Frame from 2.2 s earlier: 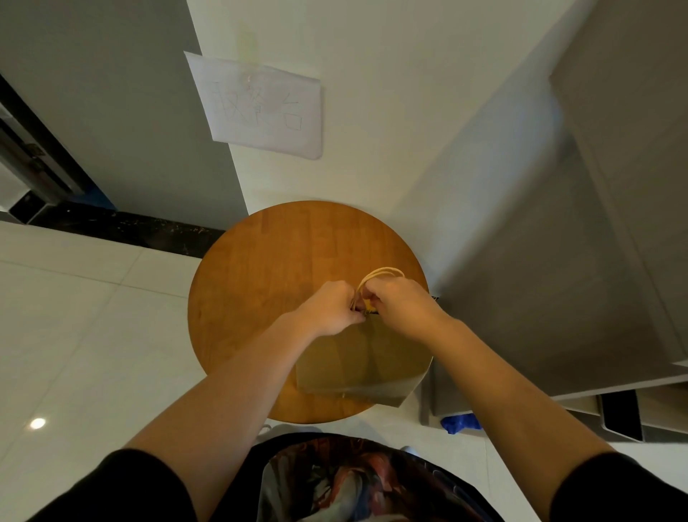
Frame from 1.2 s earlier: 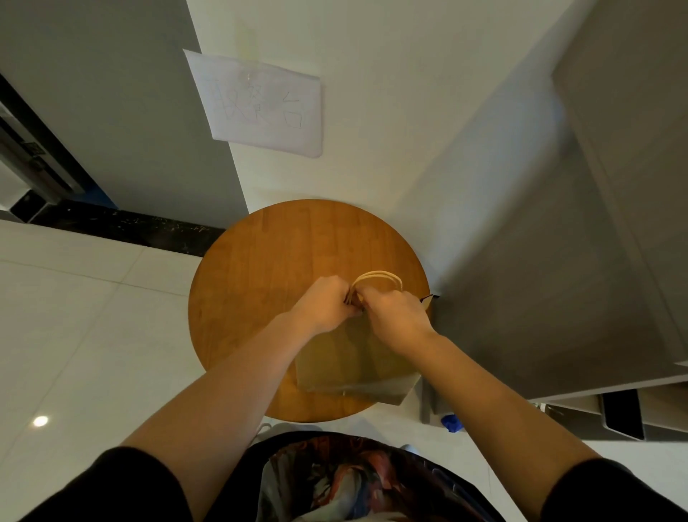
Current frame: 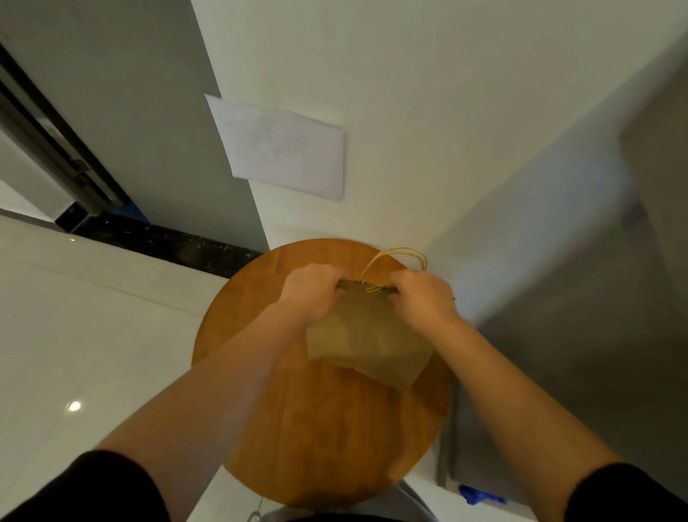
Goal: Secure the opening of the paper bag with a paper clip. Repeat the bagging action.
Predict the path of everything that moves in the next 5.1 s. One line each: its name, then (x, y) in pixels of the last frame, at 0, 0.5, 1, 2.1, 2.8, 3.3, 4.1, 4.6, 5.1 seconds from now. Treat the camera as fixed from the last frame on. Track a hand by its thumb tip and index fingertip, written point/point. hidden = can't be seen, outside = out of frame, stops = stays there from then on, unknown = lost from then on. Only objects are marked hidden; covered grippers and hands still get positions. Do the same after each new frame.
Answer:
brown paper bag: (369, 332) (377, 243) (385, 232) (418, 296) stops
left hand: (344, 284)/(351, 280) (343, 204)/(356, 204) (370, 200)/(374, 187) outside unknown
right hand: (399, 284)/(393, 287) (404, 202)/(399, 206) (399, 212)/(395, 202) outside unknown

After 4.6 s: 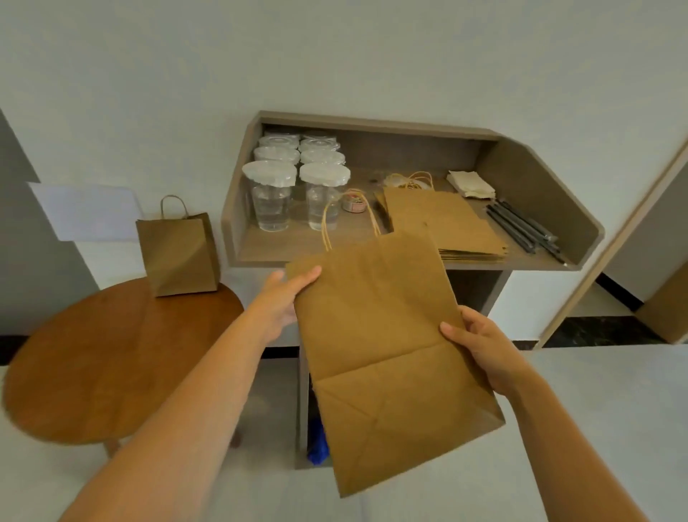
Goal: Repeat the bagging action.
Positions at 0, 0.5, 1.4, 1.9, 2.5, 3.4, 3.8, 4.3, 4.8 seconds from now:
brown paper bag: (389, 355) (297, 375) (281, 391) (289, 347) (292, 342) (261, 369) (235, 370) (204, 395) (188, 384)
left hand: (324, 268)/(306, 272) (277, 350)/(288, 339) (300, 354)/(306, 329) (263, 319)/(282, 311) (281, 328)/(300, 337) (188, 381)/(191, 384) (137, 396)/(140, 407) (124, 402)/(115, 393) (122, 322)/(121, 332)
right hand: (438, 320)/(430, 311) (308, 318)/(314, 335) (304, 314)/(285, 336) (288, 320)/(270, 332) (269, 327)/(275, 332) (310, 358)/(309, 363) (287, 355)/(285, 357) (216, 352)/(218, 355) (175, 312)/(181, 319)

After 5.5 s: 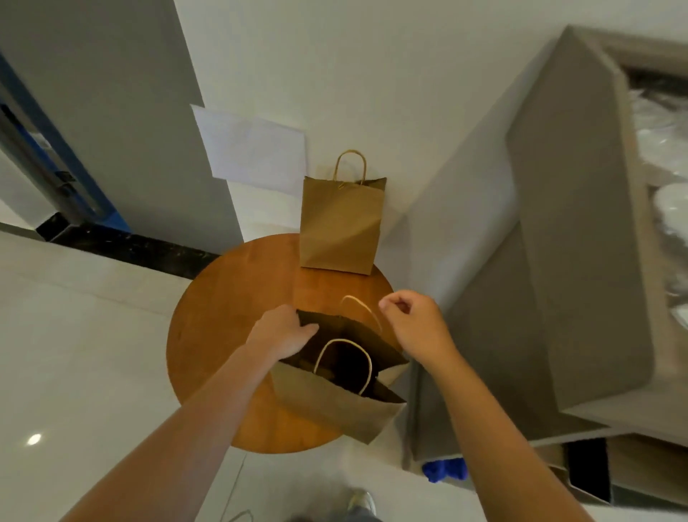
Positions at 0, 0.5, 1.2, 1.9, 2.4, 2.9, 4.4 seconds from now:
brown paper bag: (339, 382) (348, 375) (348, 375) (348, 375) (348, 375) (349, 391) (368, 388)
lidded clear plastic cup of water: (673, 242) (673, 242) (651, 264) outside (380, 300) (415, 325) (343, 377)
left hand: (317, 320)/(302, 326) (546, 233)/(540, 206) outside (584, 189)/(588, 169) (336, 283)/(349, 270) (338, 350)/(333, 334) (321, 400)/(331, 317)
right hand: (382, 295)/(377, 303) (554, 258)/(542, 252) (670, 263)/outside outside (342, 310)/(386, 216) (389, 351)/(421, 266) (329, 399)/(345, 348)

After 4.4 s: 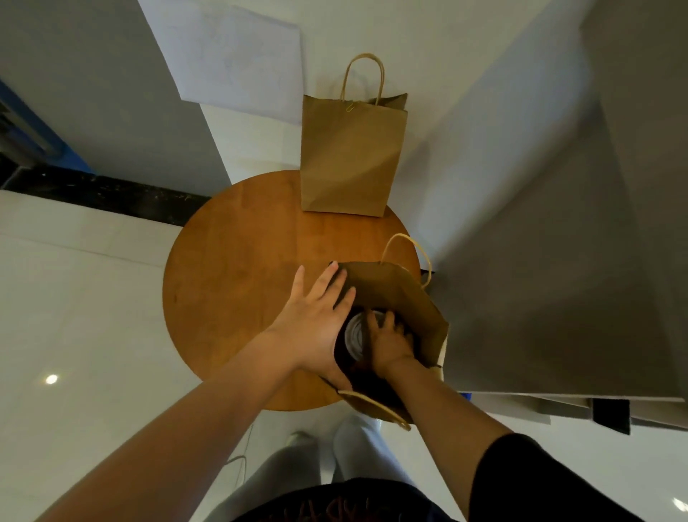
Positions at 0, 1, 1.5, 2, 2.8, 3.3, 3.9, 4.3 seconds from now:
brown paper bag: (387, 339) (371, 357) stops
left hand: (357, 379)/(357, 281) outside outside outside outside outside outside outside
right hand: (354, 362)/(367, 306) outside outside outside outside outside outside outside

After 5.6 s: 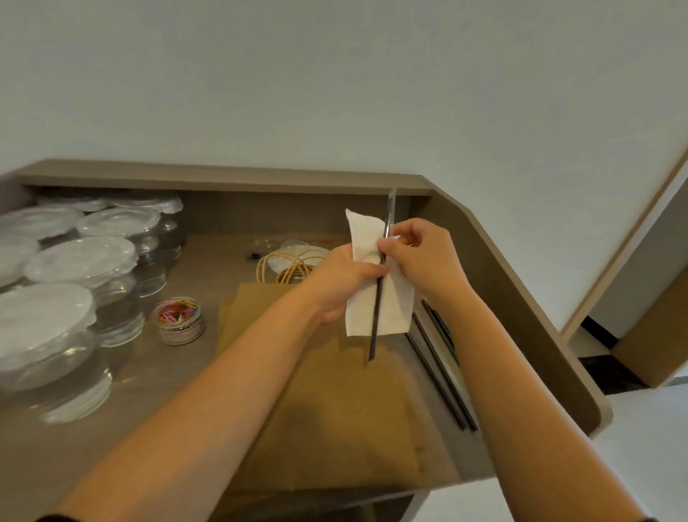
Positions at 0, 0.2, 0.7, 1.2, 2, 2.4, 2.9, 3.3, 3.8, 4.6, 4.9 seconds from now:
white paper napkin: (376, 282) (295, 315) hidden hidden outside outside stops
wrapped black straw: (381, 278) (299, 306) outside outside outside hidden hidden hidden hidden hidden hidden
left hand: (392, 264)/(397, 246) (307, 290)/(317, 270) outside outside outside outside outside outside (150, 255)/(173, 261) (166, 260)/(183, 267) (142, 249)/(164, 252)
right hand: (379, 236)/(387, 227) (297, 250)/(323, 213) outside outside outside outside outside outside (165, 290)/(171, 287) (182, 300)/(188, 301) (161, 271)/(163, 276)

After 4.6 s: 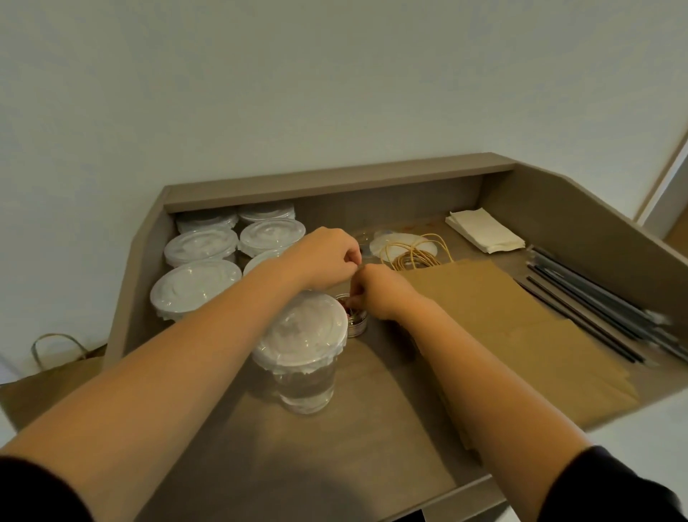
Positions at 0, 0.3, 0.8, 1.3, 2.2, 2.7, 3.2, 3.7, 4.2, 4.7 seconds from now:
pink paper clip: hidden (365, 293) (119, 339) outside outside outside outside outside outside outside
left hand: (354, 260)/(361, 264) (340, 252)/(349, 253) (129, 292)/(137, 311) outside outside outside outside outside outside outside
right hand: (350, 296)/(351, 297) (350, 270)/(352, 275) (95, 301)/(75, 302) outside outside outside outside outside outside outside

